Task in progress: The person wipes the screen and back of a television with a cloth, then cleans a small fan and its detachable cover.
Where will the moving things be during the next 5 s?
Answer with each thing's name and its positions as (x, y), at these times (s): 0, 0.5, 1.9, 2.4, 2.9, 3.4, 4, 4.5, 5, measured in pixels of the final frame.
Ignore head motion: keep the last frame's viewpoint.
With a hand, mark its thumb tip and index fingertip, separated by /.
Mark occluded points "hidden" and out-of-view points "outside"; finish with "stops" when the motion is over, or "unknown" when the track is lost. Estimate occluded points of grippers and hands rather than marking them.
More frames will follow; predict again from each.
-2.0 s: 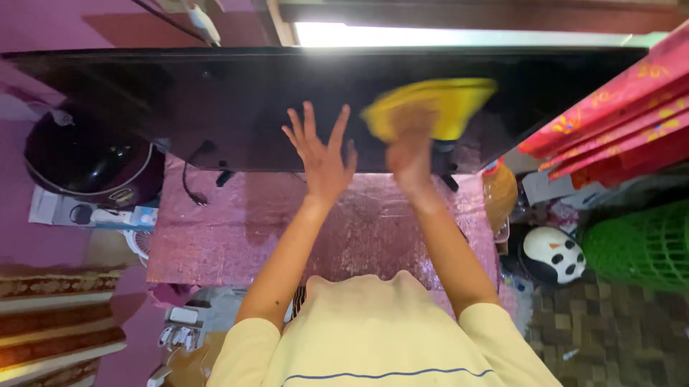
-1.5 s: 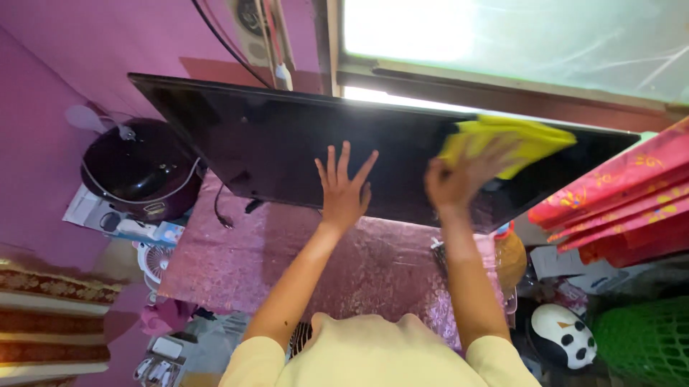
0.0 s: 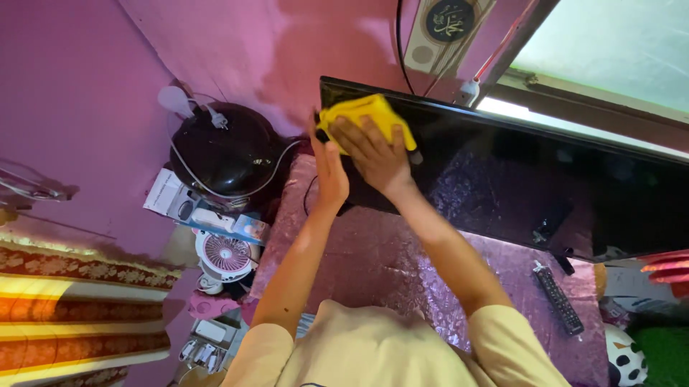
yellow cleaning cloth: (366, 121) (365, 131) (509, 152) (495, 147) (418, 144) (384, 186) (389, 183) (490, 158) (426, 139)
left hand: (331, 142)/(317, 113) (305, 144)/(322, 121) (331, 145)/(322, 123) (333, 150)/(320, 130) (330, 156)/(324, 139) (331, 161)/(329, 143) (331, 170)/(332, 156) (335, 172)/(332, 158) (331, 176)/(331, 161)
right hand: (358, 147)/(342, 125) (359, 154)/(338, 132) (448, 165)/(479, 140) (436, 158)/(462, 135) (396, 170)/(406, 141) (387, 192)/(366, 179) (387, 193)/(372, 178) (440, 170)/(465, 144) (415, 163)/(426, 134)

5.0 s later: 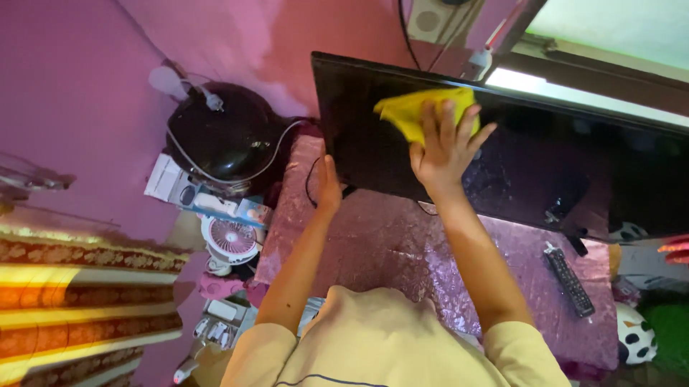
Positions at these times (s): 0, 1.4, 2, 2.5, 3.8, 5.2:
yellow cleaning cloth: (427, 113) (603, 86) outside (639, 128) outside (557, 273)
black remote control: (568, 281) (568, 281) (568, 281) (568, 281) (568, 281) (531, 278)
left hand: (328, 156)/(329, 141) (329, 145)/(322, 125) (454, 154)/(433, 108) (525, 173)/(497, 135) (575, 157)/(619, 120) (528, 284)/(526, 268)
right hand: (416, 139)/(427, 108) (545, 102)/(605, 96) (649, 140)/(687, 112) (625, 153)/(667, 118) outside (555, 285)/(552, 274)

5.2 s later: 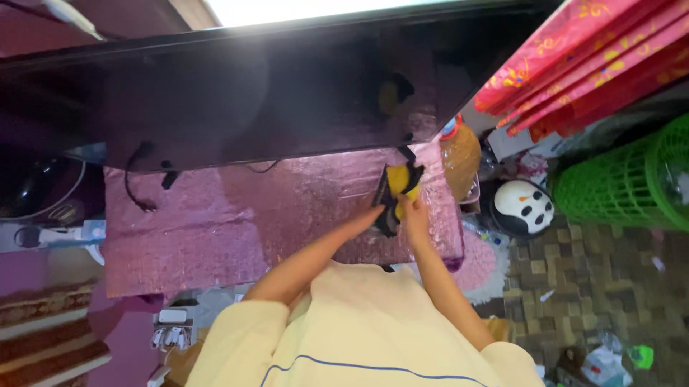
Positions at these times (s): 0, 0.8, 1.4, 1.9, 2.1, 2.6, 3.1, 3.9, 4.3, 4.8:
yellow cleaning cloth: (402, 185) (322, 209) (320, 205) (360, 142) (372, 156) (439, 192) (513, 164) outside (258, 115) (206, 203)
black flat-screen television: (264, 95) (264, 95) (264, 95) (264, 95) (264, 95) (264, 95) (264, 95) (278, 73) (258, 128) (275, 189)
black remote control: (383, 199) (321, 164) (330, 160) (345, 166) (351, 171) (410, 192) (409, 190) (370, 219) hidden hidden
left hand: (385, 205)/(385, 189) (279, 184)/(328, 181) (297, 180)/(340, 180) (340, 182)/(324, 156) (346, 184)/(328, 163) (413, 206)/(401, 191) (415, 199)/(401, 181) (99, 75)/outside (122, 138)/outside (176, 233)/(118, 256)
right hand: (401, 198)/(400, 187) (338, 240)/(307, 222) (335, 231)/(316, 207) (372, 159)/(356, 151) (377, 176)/(364, 169) (435, 202)/(431, 196) (519, 177)/(533, 168) (213, 16)/outside (239, 137)/(226, 115) (179, 247)/(186, 221)

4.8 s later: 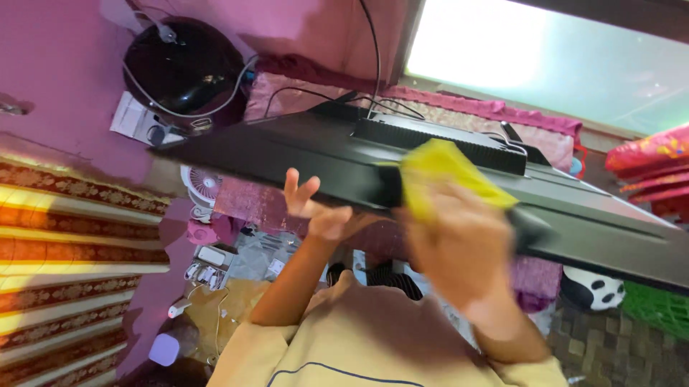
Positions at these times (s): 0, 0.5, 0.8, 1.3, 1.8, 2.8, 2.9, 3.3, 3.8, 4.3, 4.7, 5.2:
yellow cleaning cloth: (452, 181) (596, 235) (453, 186) (413, 172) (368, 138) (273, 156) (282, 143) (218, 218) (188, 207) (204, 199) (301, 132) (306, 198)
black flat-screen television: (404, 177) (406, 196) (404, 198) (407, 206) (406, 208) (384, 209) (387, 202) (381, 192) (372, 189) (371, 189) (364, 199) (385, 203)
left hand: (383, 195)/(343, 200) (352, 250)/(315, 251) (355, 247)/(328, 242) (368, 246)/(345, 244) (359, 231)/(353, 235) (314, 227)/(314, 215) (315, 224)/(314, 215) (315, 248)/(320, 246) (309, 259)/(313, 253) (296, 252)/(304, 248) (285, 245)/(296, 243) (321, 238)/(328, 225)
right hand: (408, 212)/(418, 190) (546, 249)/(558, 231) (448, 212)/(448, 197) (429, 198)/(415, 171) (379, 140)/(380, 133) (287, 159)/(281, 160) (285, 153)/(284, 155) (256, 253)/(210, 260) (213, 235)/(169, 232) (232, 229)/(199, 219) (302, 152)/(295, 150) (340, 244)/(292, 227)

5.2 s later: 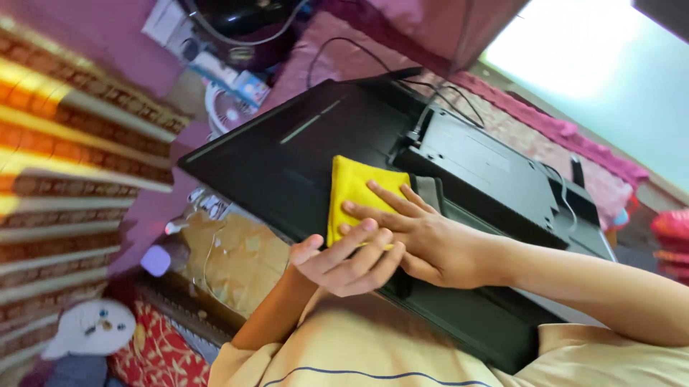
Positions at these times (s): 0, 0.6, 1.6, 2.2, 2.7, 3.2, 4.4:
yellow cleaning cloth: (371, 199) (555, 291) (575, 218) (623, 246) outside outside outside
black flat-screen television: (415, 199) (430, 217) (425, 226) (427, 190) (474, 100) (497, 75) (496, 75)
left hand: (385, 255)/(397, 243) (418, 251)/(417, 228) (384, 251)/(391, 245) (469, 245)/(456, 191) (537, 106)/(511, 60) (602, 16)/outside outside
right hand: (397, 261)/(348, 227) (549, 343)/(519, 272) (568, 236)/(561, 220) (629, 293)/(618, 274) outside outside outside

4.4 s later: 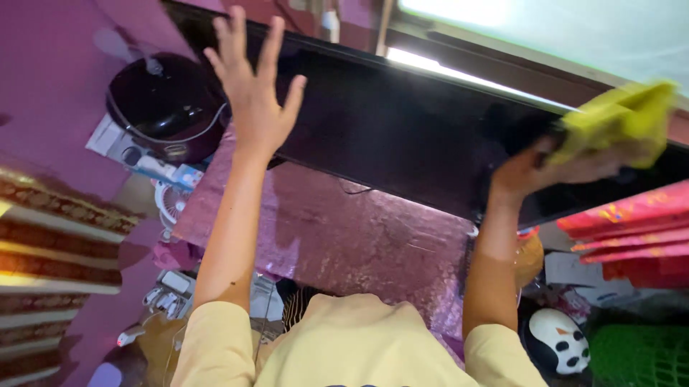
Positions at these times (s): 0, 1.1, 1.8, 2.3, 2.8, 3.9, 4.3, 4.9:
yellow cleaning cloth: (616, 124) (327, 121) (273, 151) (245, 176) (155, 121) (119, 59) (201, 134) (178, 103)
grey rice cooker power cord with plug: (159, 141) (159, 141) (159, 141) (159, 141) (159, 141) (65, 60) (153, 160) (132, 145)
left hand: (302, 77)/(275, 24) (238, 130)/(250, 111) (260, 212)/(260, 192) (214, 179)/(216, 169) (102, 99)/(104, 94) (94, 83)/(69, 54) (237, 196)/(247, 178) (126, 127)/(126, 117)
right hand: (539, 137)/(592, 128) (327, 141)/(323, 118) (283, 164)/(265, 153) (258, 175)/(253, 158) (150, 116)/(162, 105) (128, 59)/(123, 36) (201, 145)/(212, 121) (184, 133)/(180, 109)

